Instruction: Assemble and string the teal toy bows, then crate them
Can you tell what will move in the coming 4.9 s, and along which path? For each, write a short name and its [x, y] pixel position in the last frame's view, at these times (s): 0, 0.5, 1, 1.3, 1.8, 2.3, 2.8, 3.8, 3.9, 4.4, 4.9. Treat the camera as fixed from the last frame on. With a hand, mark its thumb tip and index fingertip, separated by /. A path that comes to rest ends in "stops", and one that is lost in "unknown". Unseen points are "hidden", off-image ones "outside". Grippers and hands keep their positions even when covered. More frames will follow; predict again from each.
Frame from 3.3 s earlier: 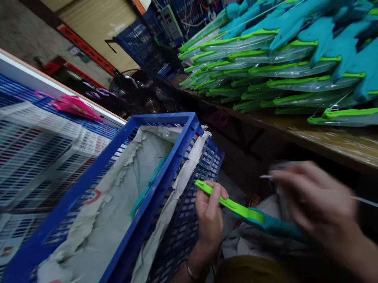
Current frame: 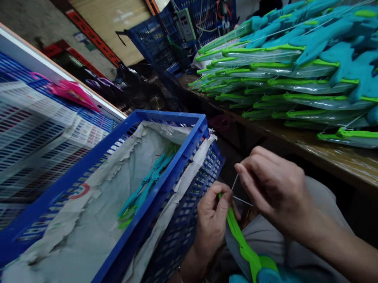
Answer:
teal and green toy bow: [267, 274] [267, 274] [270, 274] [268, 274] [263, 271] [259, 266] [257, 265] [268, 273] [269, 274] [274, 278] outside
white bow string: [243, 201] [339, 250] [332, 247] [330, 247] [350, 261] [346, 255] [323, 246] [326, 242] [328, 244] [350, 253] outside
left hand: [228, 192]/[232, 198] [228, 194]/[230, 199] [231, 196]/[235, 198] [229, 194]/[233, 200] [231, 198]/[235, 202] [233, 194]/[231, 199] [230, 192]/[231, 202] [236, 191]/[231, 202] [237, 191]/[232, 202] [241, 193]/[232, 205] [255, 194]/[242, 206]
right hand: [243, 164]/[248, 183] [228, 191]/[236, 200] [229, 187]/[239, 195] [231, 191]/[235, 200] [240, 206]/[229, 209] [241, 195]/[238, 208] [241, 206]/[229, 198] [237, 200]/[235, 200] [237, 198]/[234, 201] [255, 207]/[256, 216] [271, 224]/[264, 229]

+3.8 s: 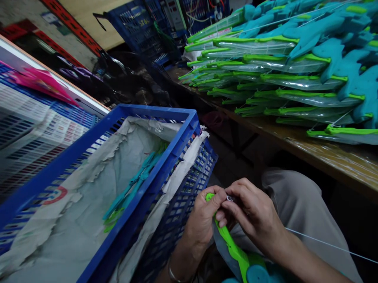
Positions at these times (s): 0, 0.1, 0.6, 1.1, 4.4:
teal and green toy bow: [259, 274] [261, 275] [270, 282] hidden [116, 202]
white bow string: [316, 240] [318, 241] [338, 249] [370, 267] hidden
left hand: [228, 190]/[223, 201] [228, 191]/[223, 201] [233, 193]/[223, 204] [246, 193]/[234, 205] [127, 184]/[130, 186]
right hand: [228, 199]/[226, 200] [229, 198]/[226, 201] [247, 205]/[248, 215] [262, 223]/[256, 228] [113, 189]/[136, 179]

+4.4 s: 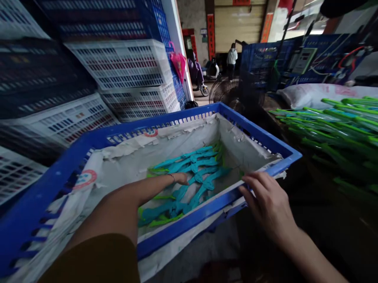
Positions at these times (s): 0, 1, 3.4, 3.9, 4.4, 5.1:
teal and green toy bow: [195, 177] [187, 161] hidden hidden hidden hidden
right hand: [247, 189]/[243, 183] [226, 169]/[232, 180] unknown

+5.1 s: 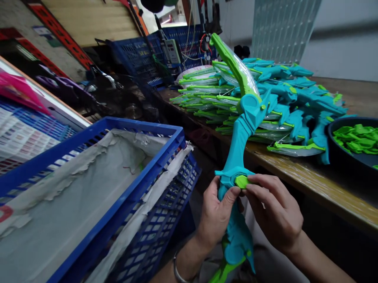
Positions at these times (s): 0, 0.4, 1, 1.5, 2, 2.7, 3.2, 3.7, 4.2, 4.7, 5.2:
teal and green toy bow: [234, 178] [236, 179] [238, 182] [245, 192] [245, 209] [244, 205] [249, 205] [235, 188] [220, 179] stops
small green plastic cap: [242, 182] [243, 183] [244, 186] [255, 198] [254, 215] [250, 213] [256, 211] [241, 193] [223, 181] stops
left hand: [239, 184]/[234, 182] [240, 185]/[236, 180] [246, 189]/[238, 186] [254, 203]/[242, 198] [256, 221]/[241, 212] [249, 216]/[239, 212] [254, 220]/[239, 219] [238, 195]/[237, 195] [221, 178]/[223, 182] stops
right hand: [249, 192]/[246, 190] [251, 193]/[248, 192] [258, 200]/[245, 193] [257, 202]/[256, 177] unknown

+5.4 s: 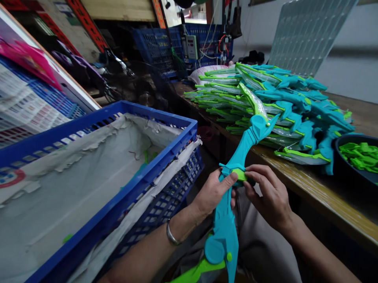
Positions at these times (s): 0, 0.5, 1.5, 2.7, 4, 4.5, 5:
teal and green toy bow: [233, 173] [236, 175] [238, 176] [242, 186] [244, 189] [255, 202] [251, 179]
small green plastic cap: [239, 175] [241, 179] [244, 181] [251, 191] [250, 196] [253, 190] [256, 185]
left hand: [239, 171]/[235, 175] [237, 170]/[238, 179] [238, 172]/[237, 183] [249, 194]/[237, 192] [249, 196]/[242, 190] [261, 198]/[252, 202] [259, 178]/[253, 183]
right hand: [247, 181]/[243, 175] [247, 184]/[245, 179] [247, 186]/[247, 180] [250, 197]/[254, 180] unknown

